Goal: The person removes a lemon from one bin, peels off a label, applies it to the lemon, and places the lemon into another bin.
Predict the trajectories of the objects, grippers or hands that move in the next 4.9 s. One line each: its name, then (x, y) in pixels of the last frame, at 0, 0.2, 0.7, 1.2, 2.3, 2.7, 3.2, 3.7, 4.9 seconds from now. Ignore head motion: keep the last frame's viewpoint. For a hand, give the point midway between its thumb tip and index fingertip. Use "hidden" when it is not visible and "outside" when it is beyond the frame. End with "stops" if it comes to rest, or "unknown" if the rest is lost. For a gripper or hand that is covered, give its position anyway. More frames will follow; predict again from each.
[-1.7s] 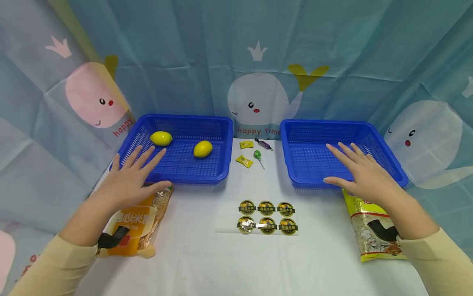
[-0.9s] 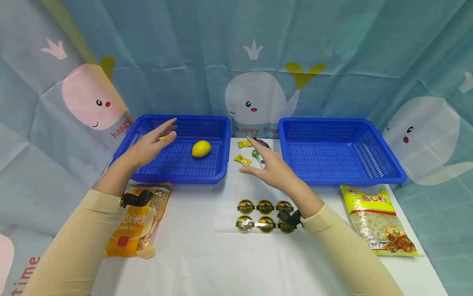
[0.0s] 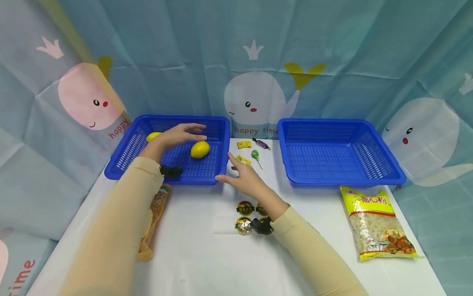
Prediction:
yellow lemon: (200, 150) (200, 150) (201, 150) (197, 136) (226, 171) (245, 176) (254, 183) stops
left hand: (199, 133) (201, 137) (199, 146) (192, 134) (221, 166) (241, 175) (249, 181) (247, 177) (245, 180)
right hand: (217, 164) (217, 164) (217, 164) (218, 164) (230, 168) (248, 176) (254, 181) stops

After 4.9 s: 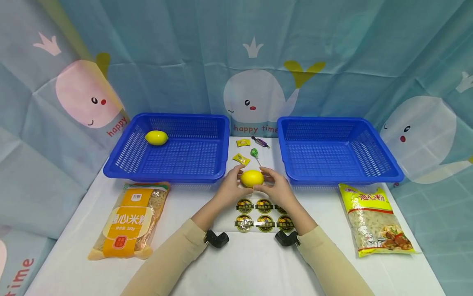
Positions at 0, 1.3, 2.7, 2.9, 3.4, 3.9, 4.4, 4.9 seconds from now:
yellow lemon: (252, 178) (252, 179) (252, 179) (252, 179) (252, 179) (254, 179) (254, 189) (253, 196)
clear sheet of round labels: (256, 215) (256, 225) (256, 220) stops
left hand: (244, 178) (240, 210) (234, 206) (232, 206) (233, 204) (233, 202) (232, 198) (235, 199)
right hand: (252, 177) (251, 206) (251, 205) (252, 207) (254, 179) (250, 178) (250, 186) (248, 191)

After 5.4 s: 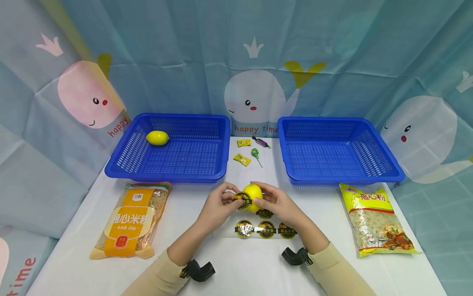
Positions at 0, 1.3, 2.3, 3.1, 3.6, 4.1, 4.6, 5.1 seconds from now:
round black and gold label: (244, 201) (247, 199) (250, 198) (252, 199) (252, 203) (253, 200) stops
left hand: (236, 199) (241, 202) (239, 200) (239, 202) (236, 204) (238, 198) (246, 197) (242, 196)
right hand: (248, 193) (247, 194) (249, 191) (249, 192) (251, 195) (253, 193) (255, 192) (309, 166)

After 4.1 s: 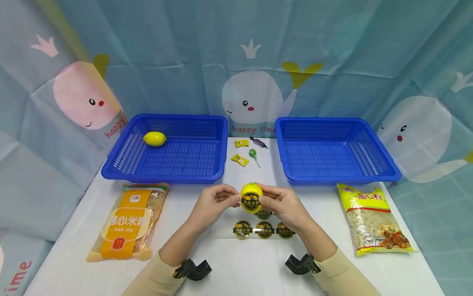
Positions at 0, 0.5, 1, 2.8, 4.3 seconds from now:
yellow lemon: (252, 198) (251, 199) (245, 198) (267, 191) (313, 158)
round black and gold label: (251, 201) (251, 203) (246, 201) (267, 191) hidden
left hand: (236, 199) (244, 197) (240, 196) (262, 188) (294, 163)
right hand: (251, 194) (253, 192) (306, 166) unknown

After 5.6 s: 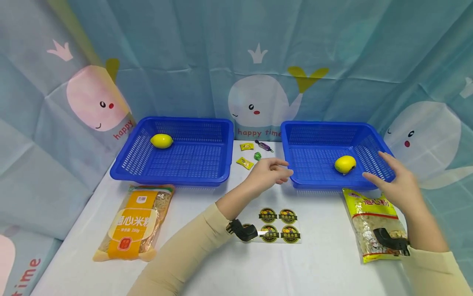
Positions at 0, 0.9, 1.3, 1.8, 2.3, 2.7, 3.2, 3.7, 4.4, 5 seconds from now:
yellow lemon: (162, 141) (162, 141) (162, 141) (162, 141) (162, 141) (162, 141) (167, 142) (170, 142) (173, 143) (192, 146)
left hand: (287, 168) (227, 138) (200, 127) (182, 120) (165, 122) (162, 130) (158, 135) unknown
right hand: (372, 161) (278, 166) (243, 165) (219, 166) stops

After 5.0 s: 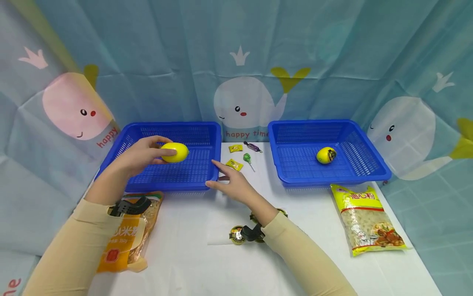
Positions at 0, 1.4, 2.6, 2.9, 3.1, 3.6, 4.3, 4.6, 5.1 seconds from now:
yellow lemon: (174, 152) (242, 185) (244, 181) (244, 179) (245, 180) (244, 181) (245, 184) stops
left hand: (168, 148) (235, 187) (236, 180) (235, 181) (235, 182) (235, 184) (234, 188) (231, 193) (229, 205)
right hand: (204, 172) (244, 187) (245, 180) (244, 179) (245, 180) (244, 182) (245, 183) (249, 188) (250, 215)

